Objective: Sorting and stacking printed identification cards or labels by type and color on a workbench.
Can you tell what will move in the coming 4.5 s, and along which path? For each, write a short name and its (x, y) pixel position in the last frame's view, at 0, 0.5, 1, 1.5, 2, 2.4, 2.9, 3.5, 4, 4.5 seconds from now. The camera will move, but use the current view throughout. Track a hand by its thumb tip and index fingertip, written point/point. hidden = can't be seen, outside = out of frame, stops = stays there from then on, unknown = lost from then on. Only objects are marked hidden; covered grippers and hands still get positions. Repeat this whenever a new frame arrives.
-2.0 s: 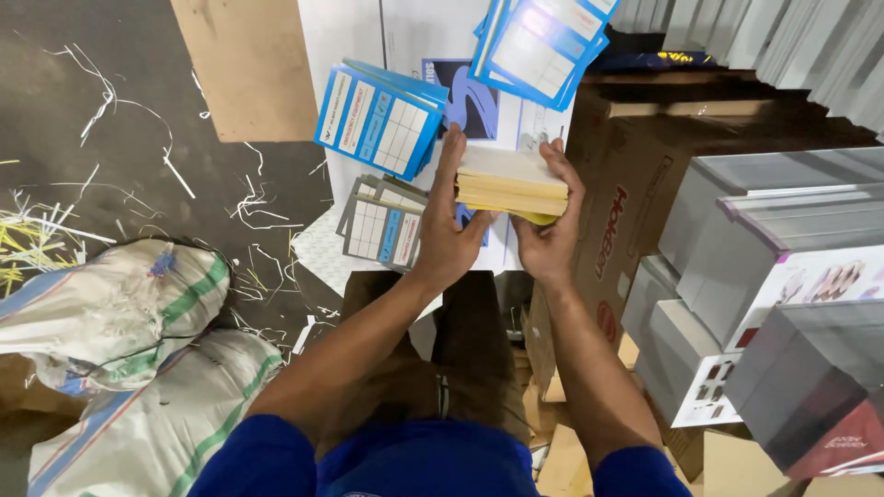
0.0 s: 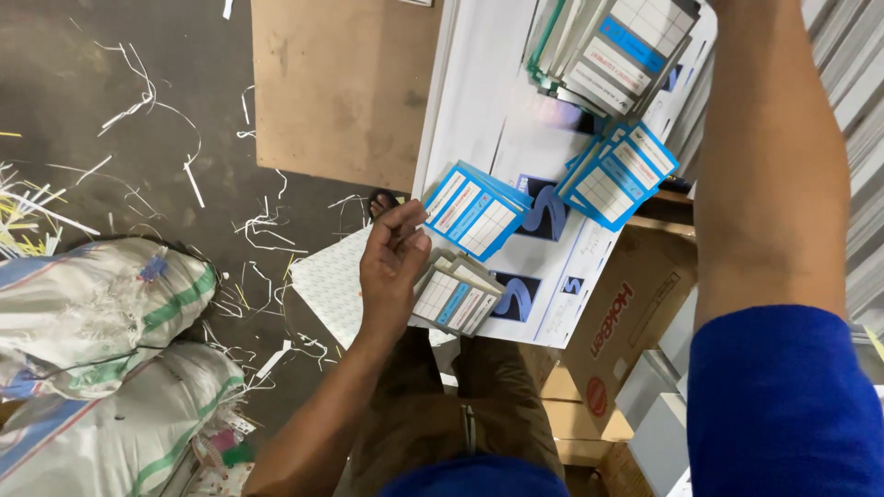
fanned bundle of blue cards: (617, 174) (617, 174) (617, 174) (622, 160) (629, 165) (609, 170) (590, 164) (593, 177) (572, 217) (589, 191)
left hand: (430, 240)/(417, 206) (414, 222)/(405, 200) (447, 222)/(437, 196) (590, 199)/(583, 147) (590, 206)/(603, 170) (624, 279)/(635, 254) (579, 245)/(559, 208) (582, 236)/(571, 207) (574, 241)/(561, 213) (547, 267)/(529, 212)

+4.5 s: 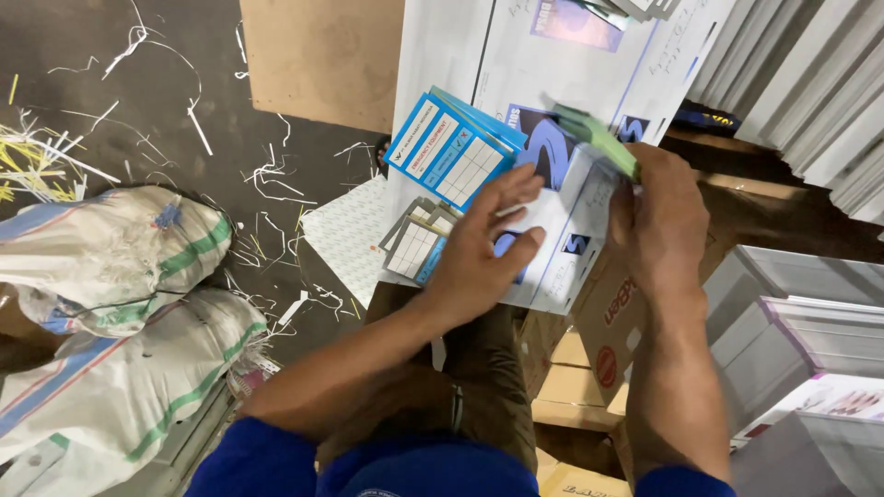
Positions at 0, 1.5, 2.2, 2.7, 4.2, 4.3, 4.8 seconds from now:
fanned bundle of blue cards: (597, 138) (596, 202) (580, 191) (616, 194) (470, 190) (464, 185) (467, 172)
stack of blue cards: (452, 149) (454, 162) (457, 156) (437, 193) (432, 139) (431, 138) (444, 158)
left hand: (539, 231)/(522, 166) (449, 181)/(421, 173) (455, 169)/(420, 125) (381, 182)/(385, 155) (400, 166)/(409, 133) (399, 171)/(402, 136) (439, 178)/(403, 139)
right hand: (627, 185)/(625, 142) (587, 233)/(607, 209) (579, 217)/(597, 194) (611, 224)/(632, 199) (494, 207)/(480, 157) (489, 204)/(475, 154) (506, 198)/(554, 147)

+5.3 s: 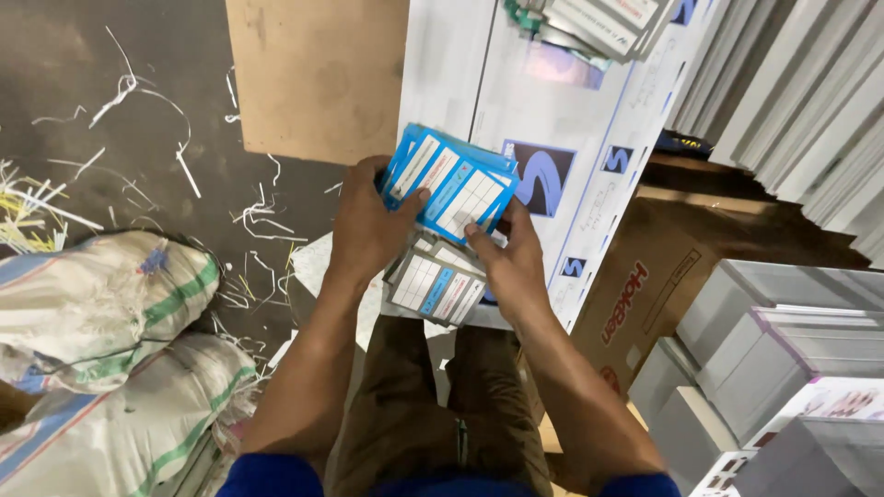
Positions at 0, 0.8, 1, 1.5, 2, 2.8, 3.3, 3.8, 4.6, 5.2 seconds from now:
stack of blue cards: (450, 184) (474, 200) (500, 173) (506, 164) (515, 155) (507, 163) (508, 156) (523, 147) (498, 116) (499, 127)
left hand: (426, 197)/(391, 166) (437, 208)/(420, 171) (461, 193)/(461, 130) (514, 219)/(464, 96) (508, 236)/(460, 110) (493, 174)/(451, 100) (486, 160)/(437, 88) (476, 150)/(464, 94) (465, 129)/(445, 92) (389, 287)/(380, 269)
right hand: (471, 232)/(500, 196) (500, 211)/(530, 170) (526, 196)/(560, 158) (508, 198)/(558, 133) (519, 176)/(576, 124) (522, 183)/(586, 131) (522, 165)/(577, 114) (540, 161)/(565, 120) (528, 140)/(555, 109) (524, 285)/(526, 263)

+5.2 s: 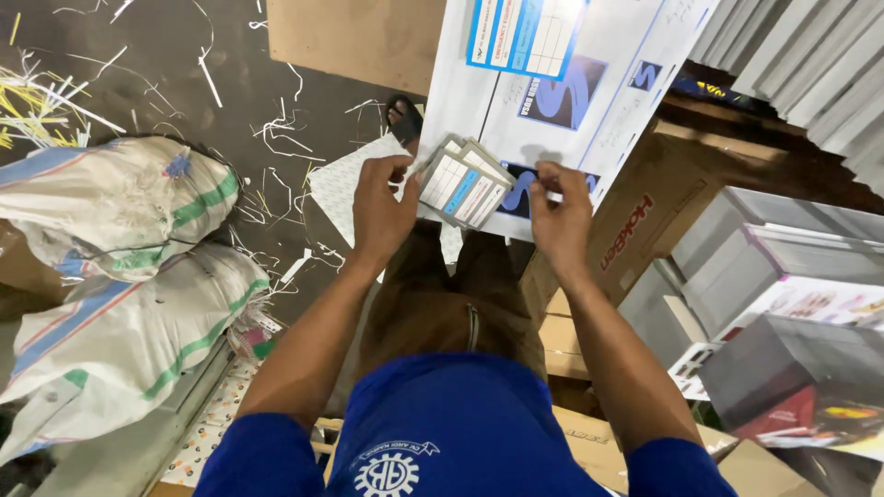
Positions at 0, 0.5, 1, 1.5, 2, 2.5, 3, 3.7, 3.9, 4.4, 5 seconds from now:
stack of small grey cards: (463, 184) (452, 191) (459, 186) (475, 186) (471, 197) (478, 213) (476, 227) (486, 206) (482, 193) (482, 192) (471, 189)
left hand: (417, 177)/(410, 159) (437, 208)/(421, 182) (450, 226)/(445, 212) (440, 203)/(443, 193) (446, 227)/(458, 205) (440, 221)/(448, 199) (497, 332)/(500, 295) (443, 210)/(445, 190) (447, 204)/(448, 186) (453, 202)/(458, 193) (438, 192)/(431, 178)
right hand: (535, 184)/(539, 162) (478, 217)/(480, 176) (479, 230)/(482, 194) (505, 259)/(518, 247) (499, 247)/(501, 251) (492, 255)/(505, 252) (528, 305)/(522, 237) (489, 224)/(512, 210) (475, 209)/(512, 197) (488, 210)/(514, 204) (556, 212)/(577, 201)

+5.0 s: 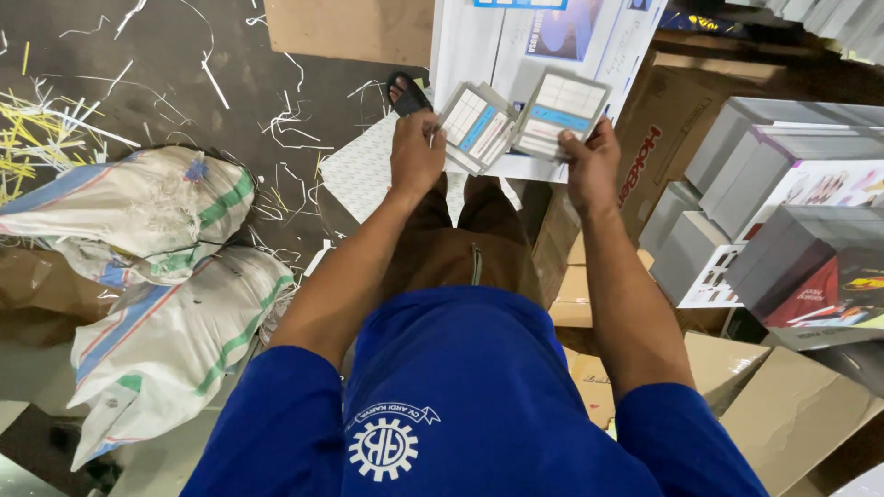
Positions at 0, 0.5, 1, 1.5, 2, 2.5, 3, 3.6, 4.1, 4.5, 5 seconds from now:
stack of small grey cards: (475, 128) (478, 130) (471, 134) (493, 157) (497, 174) (477, 182) (477, 148) (465, 146) stops
left hand: (444, 137)/(436, 124) (443, 142)/(433, 122) (452, 147)/(434, 126) (487, 185)/(472, 158) (461, 148)/(460, 141) (467, 202)/(470, 166) (468, 167)/(445, 159) (451, 163)/(419, 168) (454, 176)/(426, 156) (455, 179)/(444, 164) (454, 175)/(444, 167)
right hand: (560, 134)/(580, 120) (506, 146)/(499, 95) (497, 143)/(488, 99) (519, 183)/(523, 147) (506, 196)/(513, 178) (491, 208)/(482, 168) (491, 163)/(511, 126) (482, 159)/(496, 111) (515, 138)/(491, 106) (509, 141)/(492, 108) (505, 145)/(493, 113)

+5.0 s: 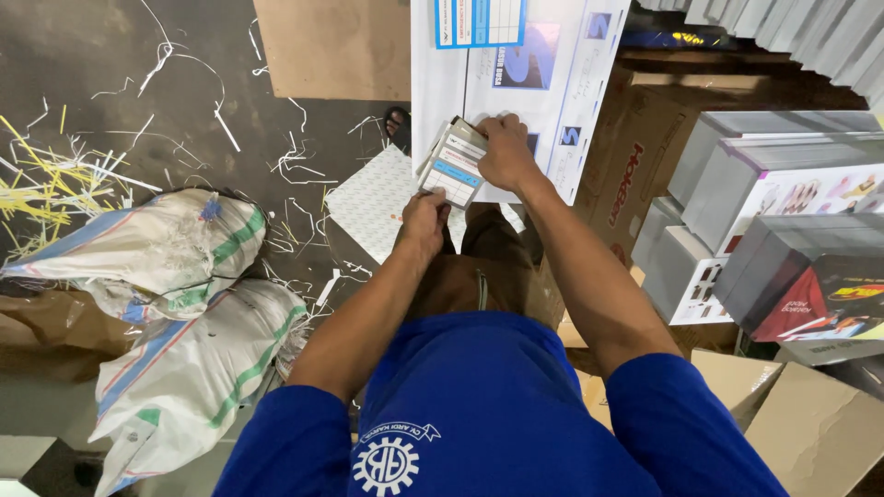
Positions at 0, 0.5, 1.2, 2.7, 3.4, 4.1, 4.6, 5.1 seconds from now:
stack of small grey cards: (456, 163) (453, 167) (454, 163) (487, 98) (482, 107) (456, 158) (455, 154) (467, 153)
left hand: (447, 191)/(438, 185) (444, 191)/(435, 186) (442, 194)/(434, 184) (469, 133)/(437, 74) (459, 129)/(438, 94) (435, 155)/(419, 147) (442, 171)/(409, 125) (438, 180)/(447, 121)
right hand: (491, 160)/(479, 131) (488, 164)/(483, 134) (488, 161)/(482, 134) (506, 133)/(523, 63) (504, 133)/(510, 101) (472, 165)/(488, 147) (481, 167)/(490, 153) (491, 179)/(488, 151)

